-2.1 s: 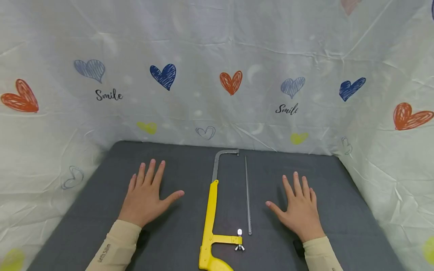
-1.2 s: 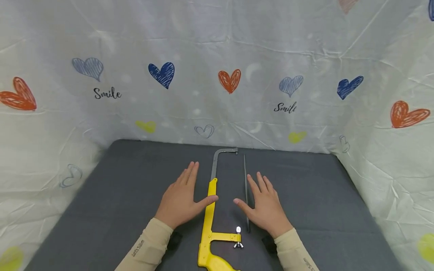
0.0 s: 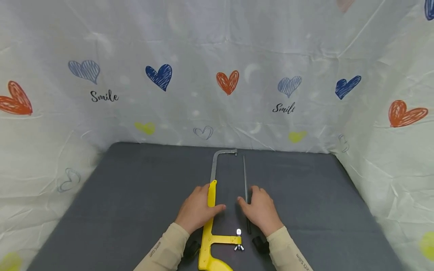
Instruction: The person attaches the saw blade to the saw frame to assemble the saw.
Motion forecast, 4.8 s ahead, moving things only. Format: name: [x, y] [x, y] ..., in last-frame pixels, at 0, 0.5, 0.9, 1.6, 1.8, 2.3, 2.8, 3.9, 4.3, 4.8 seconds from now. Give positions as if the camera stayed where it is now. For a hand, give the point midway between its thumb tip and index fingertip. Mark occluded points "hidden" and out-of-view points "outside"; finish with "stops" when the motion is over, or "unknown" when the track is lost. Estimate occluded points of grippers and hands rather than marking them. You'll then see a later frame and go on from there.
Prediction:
thin metal saw blade: [246, 193] [248, 193] [247, 192] [246, 192] [246, 193] [240, 191] stops
right hand: [231, 192] [234, 206] [234, 206] [235, 199] [235, 198] [230, 197] [228, 197] [227, 199] stops

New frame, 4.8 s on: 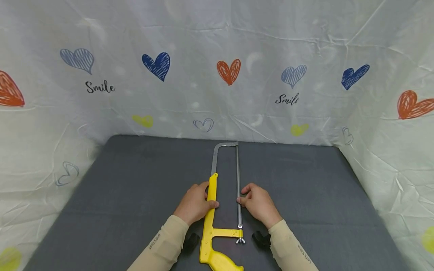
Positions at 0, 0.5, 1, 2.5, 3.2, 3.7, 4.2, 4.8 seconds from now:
left hand: [200, 191] [200, 195] [199, 215] stops
right hand: [226, 195] [224, 200] [224, 236] [225, 240] [230, 240] [230, 241] [225, 240] [225, 239]

